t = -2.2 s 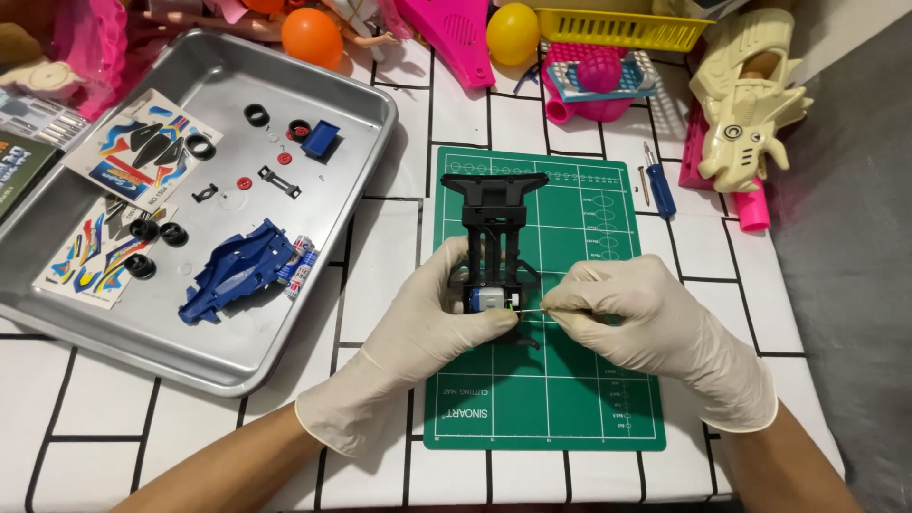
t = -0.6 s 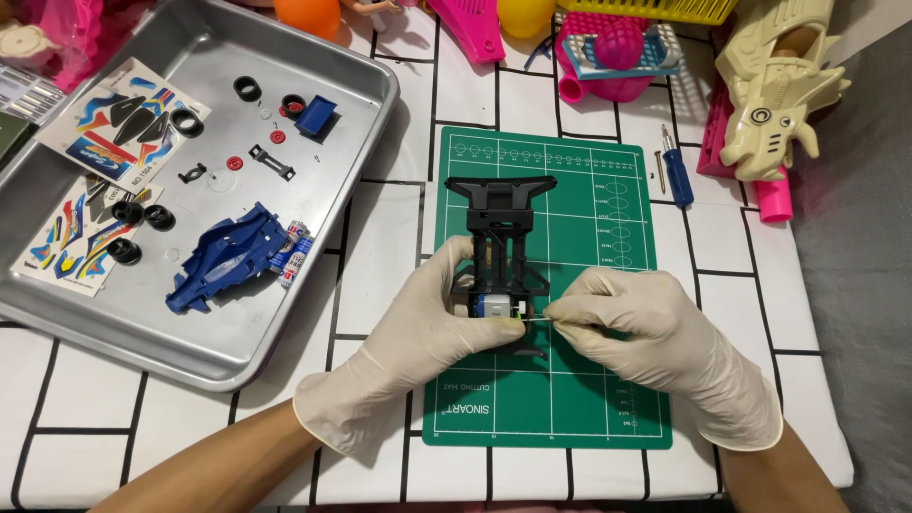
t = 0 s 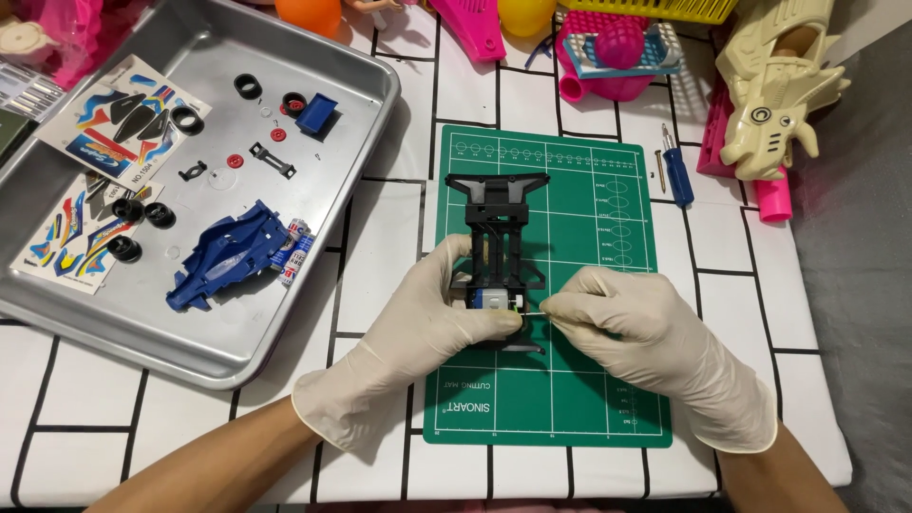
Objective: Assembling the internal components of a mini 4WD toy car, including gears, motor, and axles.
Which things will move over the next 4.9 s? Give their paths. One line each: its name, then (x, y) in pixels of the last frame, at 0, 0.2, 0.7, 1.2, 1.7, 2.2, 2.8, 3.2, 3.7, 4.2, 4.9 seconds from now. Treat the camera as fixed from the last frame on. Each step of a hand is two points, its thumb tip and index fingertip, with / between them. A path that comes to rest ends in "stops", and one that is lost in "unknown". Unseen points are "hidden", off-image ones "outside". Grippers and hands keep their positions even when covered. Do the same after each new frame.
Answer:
right hand: (559, 313)/(542, 318) (559, 313)/(542, 315) (556, 312)/(539, 322) (549, 308)/(541, 318) (533, 318)/(536, 339) (547, 335)/(533, 312) (556, 357)/(548, 329) (554, 351)/(544, 326) (547, 355)/(537, 326) (541, 354)/(534, 324) (547, 346)/(540, 325)

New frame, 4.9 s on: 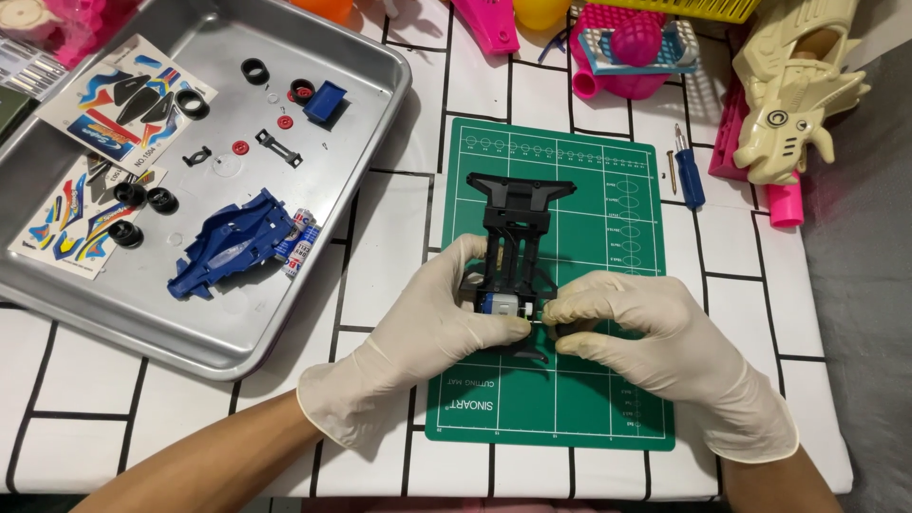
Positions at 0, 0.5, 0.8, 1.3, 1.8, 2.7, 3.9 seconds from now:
right hand: (556, 346)/(550, 324) (552, 351)/(548, 314) (551, 351)/(548, 318) (551, 345)/(551, 322) (548, 345)/(553, 317) (544, 342)/(549, 317) (540, 338)/(545, 307)

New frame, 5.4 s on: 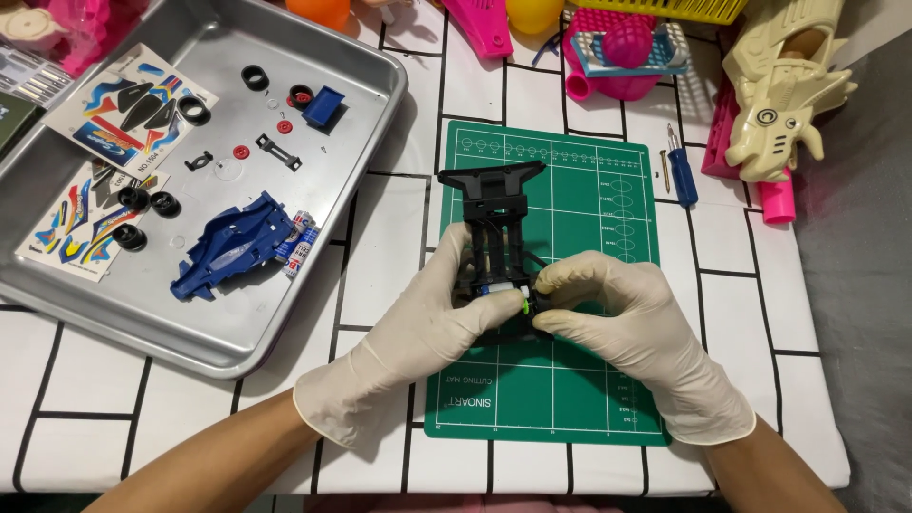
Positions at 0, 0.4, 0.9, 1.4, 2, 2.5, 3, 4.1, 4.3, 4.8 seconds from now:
left hand: (518, 293)/(508, 248) (485, 306)/(500, 234) (480, 281)/(475, 205) (495, 286)/(490, 220) (500, 290)/(484, 224) (504, 293)/(487, 228) (504, 299)/(479, 221) (504, 290)/(471, 197) (504, 289)/(469, 197) (491, 256)/(483, 182)
right hand: (537, 327)/(542, 286) (536, 321)/(532, 254) (535, 318)/(535, 253) (545, 315)/(545, 275) (545, 321)/(546, 282) (538, 323)/(539, 286) (532, 332)/(543, 280) (524, 320)/(528, 281) (524, 316)/(526, 278) (535, 305)/(540, 265)

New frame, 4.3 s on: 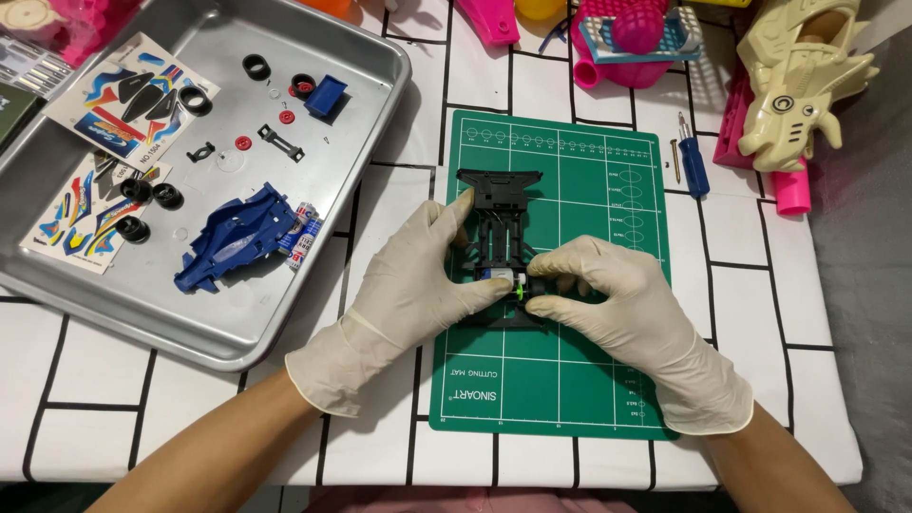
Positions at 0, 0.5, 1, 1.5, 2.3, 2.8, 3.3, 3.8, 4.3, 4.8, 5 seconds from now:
black wheel hub: (137, 190) (137, 190) (137, 190) (137, 190) (135, 175) (197, 153) (452, 274) (457, 286) stops
left hand: (509, 282)/(473, 188) (495, 248)/(488, 172) (284, 65)/(292, 17) (108, 173)/(113, 147) (132, 198)/(138, 163) (214, 166)/(219, 135) (452, 287)/(466, 265) (455, 305)/(462, 279) stops
right hand: (529, 309)/(532, 270) (540, 298)/(546, 257) (574, 272)/(575, 234) (573, 273)/(571, 237) (575, 270)/(571, 237) (567, 281)/(565, 249) (545, 312)/(537, 272) (539, 305)/(526, 275) stops

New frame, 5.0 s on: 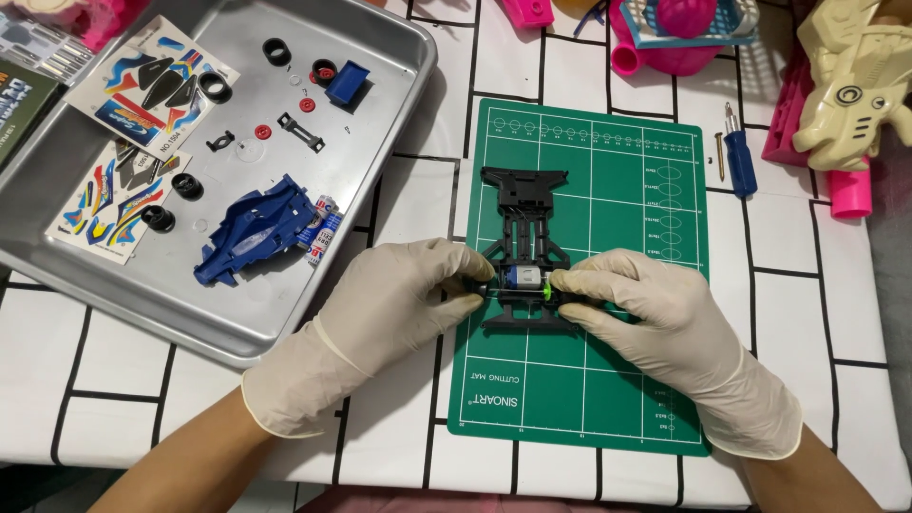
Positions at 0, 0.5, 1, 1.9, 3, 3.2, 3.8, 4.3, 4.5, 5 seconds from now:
black wheel hub: (475, 286) (477, 284) (476, 285) (489, 297) (494, 301) (495, 301) (489, 296) stops
left hand: (474, 303)/(481, 280) (478, 301)/(479, 273) (478, 303)/(490, 277) (475, 297)/(481, 291) (481, 304)/(495, 287) (483, 308)/(493, 294) (481, 305)/(487, 285) (484, 311)/(491, 281) (402, 203)/(403, 125) (282, 58)/(296, 32)
right hand: (564, 309)/(558, 277) (563, 310)/(555, 276) (564, 308)/(556, 273) (561, 310)/(561, 278) (562, 311)/(559, 279) (562, 312)/(560, 281) (563, 310)/(557, 277) (563, 320)/(556, 281) (564, 324)/(555, 285) (569, 327)/(563, 289)

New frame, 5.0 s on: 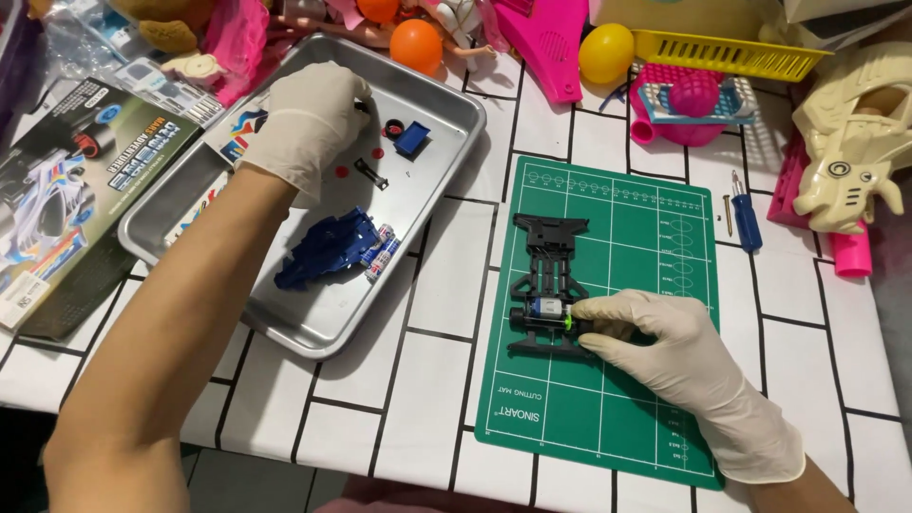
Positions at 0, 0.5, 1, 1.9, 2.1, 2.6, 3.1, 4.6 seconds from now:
black rubber tire: (362, 107) (465, 206) (499, 299) (499, 308) (500, 312) (502, 316) (501, 315) (510, 318)
left hand: (357, 114)/(369, 96) (463, 224)/(466, 216) (489, 315)/(512, 294) (507, 329)/(515, 300) (508, 336)/(511, 301) (510, 328)/(509, 302) (514, 335)/(513, 306) (519, 336)/(521, 309)
right hand: (582, 347)/(577, 312) (583, 336)/(577, 305) (583, 329)/(578, 296) (589, 329)/(583, 297) (565, 328)/(559, 291) (530, 324)/(525, 298) (531, 320)/(531, 300) (530, 316)/(533, 305)

